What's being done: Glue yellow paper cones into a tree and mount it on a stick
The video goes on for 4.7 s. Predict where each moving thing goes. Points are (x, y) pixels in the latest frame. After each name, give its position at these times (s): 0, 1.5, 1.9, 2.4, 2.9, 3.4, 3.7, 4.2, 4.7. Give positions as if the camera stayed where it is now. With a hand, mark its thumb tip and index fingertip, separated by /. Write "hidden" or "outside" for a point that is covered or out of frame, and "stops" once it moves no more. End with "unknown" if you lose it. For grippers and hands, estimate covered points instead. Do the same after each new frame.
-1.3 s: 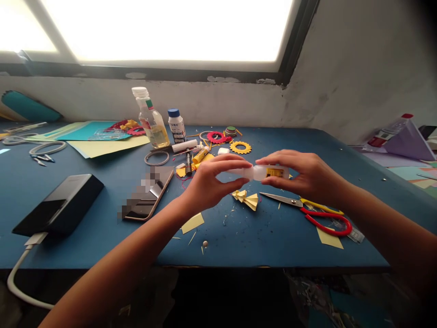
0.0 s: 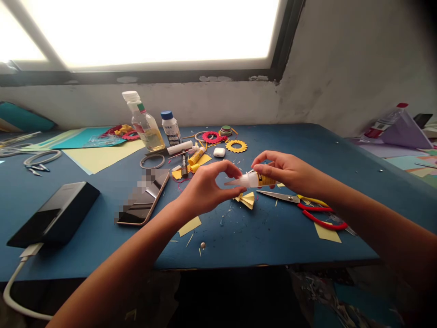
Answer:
white glue bottle with yellow label: (262, 179) (270, 141) (277, 139) (272, 144) (278, 143) (281, 147) (274, 158) (278, 157) (277, 170)
white pointed nozzle cap: (239, 181) (265, 173) (272, 173) (269, 176) (271, 177) (272, 171) (267, 177) (269, 174) hidden
left hand: (245, 189)/(240, 179) (227, 158)/(236, 165) (225, 160)/(236, 166) (229, 164)/(238, 167) (233, 169)/(241, 170) (244, 209)/(253, 192) (248, 207)/(250, 199) (237, 204)/(248, 185) (251, 211)/(254, 198)
right hand: (253, 168)/(252, 172) (270, 139)/(254, 135) (278, 139)/(262, 132) (273, 152)/(262, 143) (276, 151)/(266, 139) (278, 150)/(274, 142) (271, 161)/(269, 153) (274, 161)/(274, 153) (269, 180)/(267, 172)

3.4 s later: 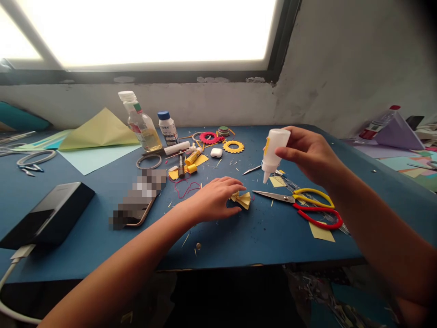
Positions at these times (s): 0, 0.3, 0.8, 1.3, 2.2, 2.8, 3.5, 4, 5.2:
white glue bottle with yellow label: (275, 149) (269, 159) (273, 159) (272, 171) (243, 186) (245, 188) (250, 185) (274, 164) (246, 184)
white pointed nozzle cap: (267, 172) (262, 177) (264, 175) hidden hidden hidden hidden (258, 176) (236, 195)
left hand: (240, 209)/(249, 193) (244, 207)/(246, 199) (233, 204)/(244, 186) (247, 212)/(250, 199) (226, 197)/(229, 193) (226, 195)/(226, 196) (229, 193)/(229, 193) (231, 192)/(230, 192) (233, 186)/(234, 185)
right hand: (272, 151)/(269, 143) (266, 162)/(265, 154) (269, 162)/(269, 154) (265, 180)/(262, 173) (232, 196)/(240, 189) (239, 196)/(241, 195) (242, 194)/(243, 191) (252, 166)/(259, 169) (239, 173)/(243, 181)

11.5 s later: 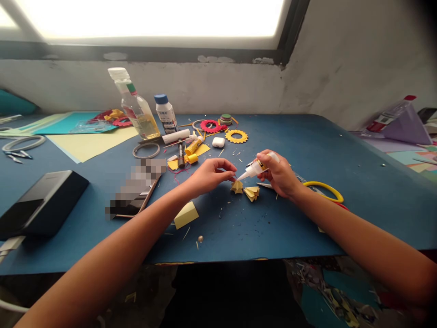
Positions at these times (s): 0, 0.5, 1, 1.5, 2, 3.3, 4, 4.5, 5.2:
white glue bottle with yellow label: (258, 168) (260, 166) (260, 166) (260, 166) (260, 166) (275, 150) (275, 151) (263, 159) (259, 160)
white pointed nozzle cap: (247, 173) (248, 173) (248, 173) (248, 172) (249, 172) (254, 155) (254, 156) (248, 162) (247, 162)
left hand: (236, 174)/(235, 173) (235, 176)/(235, 175) (234, 176)/(233, 175) (242, 187)/(238, 181) (241, 187)/(239, 176) (240, 182)/(235, 173) (236, 186)/(237, 176) (237, 187)/(238, 173) (240, 182)/(237, 170)
right hand: (257, 155)/(258, 160) (258, 150)/(259, 161) (257, 150)/(260, 161) (257, 151)/(259, 161) (258, 150)/(260, 160) (271, 148)/(272, 145) (271, 147)/(272, 145) (265, 151)/(263, 152) (263, 153)/(261, 154)

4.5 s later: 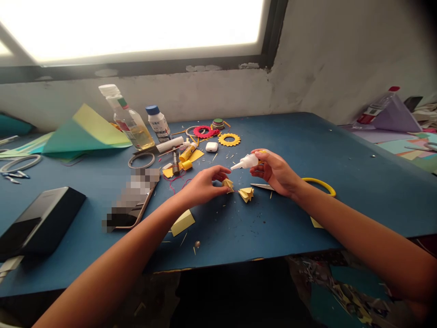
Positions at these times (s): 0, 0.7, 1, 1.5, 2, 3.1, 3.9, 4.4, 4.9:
white glue bottle with yellow label: (253, 160) (250, 162) (251, 161) (249, 179) (246, 183) (252, 167) (251, 170) stops
white pointed nozzle cap: (240, 165) (239, 165) (240, 164) (233, 191) (233, 193) (235, 175) (235, 178) stops
left hand: (231, 189)/(231, 176) (233, 185)/(230, 173) (232, 183)/(229, 172) (231, 178)/(227, 173) (231, 177)/(226, 172) (231, 174)/(226, 171) (231, 193)/(229, 172) stops
right hand: (254, 153)/(253, 153) (253, 154)/(251, 156) (254, 153)/(253, 155) (241, 186)/(243, 175) (240, 194)/(241, 183) (244, 171)/(250, 164) (243, 174)/(248, 166) stops

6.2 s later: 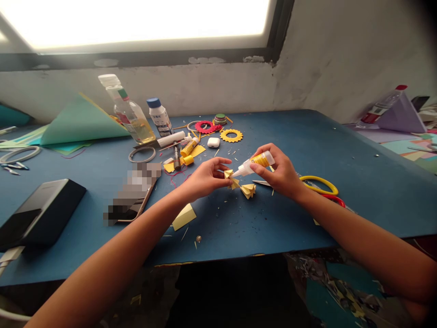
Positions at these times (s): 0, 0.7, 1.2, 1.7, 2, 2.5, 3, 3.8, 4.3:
white glue bottle with yellow label: (258, 163) (267, 144) (263, 142) (256, 151) (254, 154) (254, 155) (251, 161) stops
white pointed nozzle cap: (240, 171) (253, 138) (250, 132) (241, 145) (242, 146) (250, 141) (253, 153) hidden hidden
small stacked yellow paper cones on red thread: (231, 179) (229, 168) (229, 162) (228, 162) (229, 163) (228, 162) (227, 161) (229, 164) (231, 174)
left hand: (234, 183)/(233, 164) (231, 170)/(228, 155) (226, 162)/(224, 152) (227, 163)/(222, 152) (229, 162)/(223, 151) (227, 162)/(222, 150) (226, 161)/(220, 150) (225, 163)/(222, 155) (228, 169)/(224, 163)
right hand: (249, 165)/(256, 159) (270, 137)/(269, 143) (272, 136)/(264, 136) (253, 149)/(253, 144) (255, 154)/(256, 148) (248, 160)/(248, 152) (245, 173)/(256, 140) (238, 178)/(238, 147) (238, 171)/(236, 149)

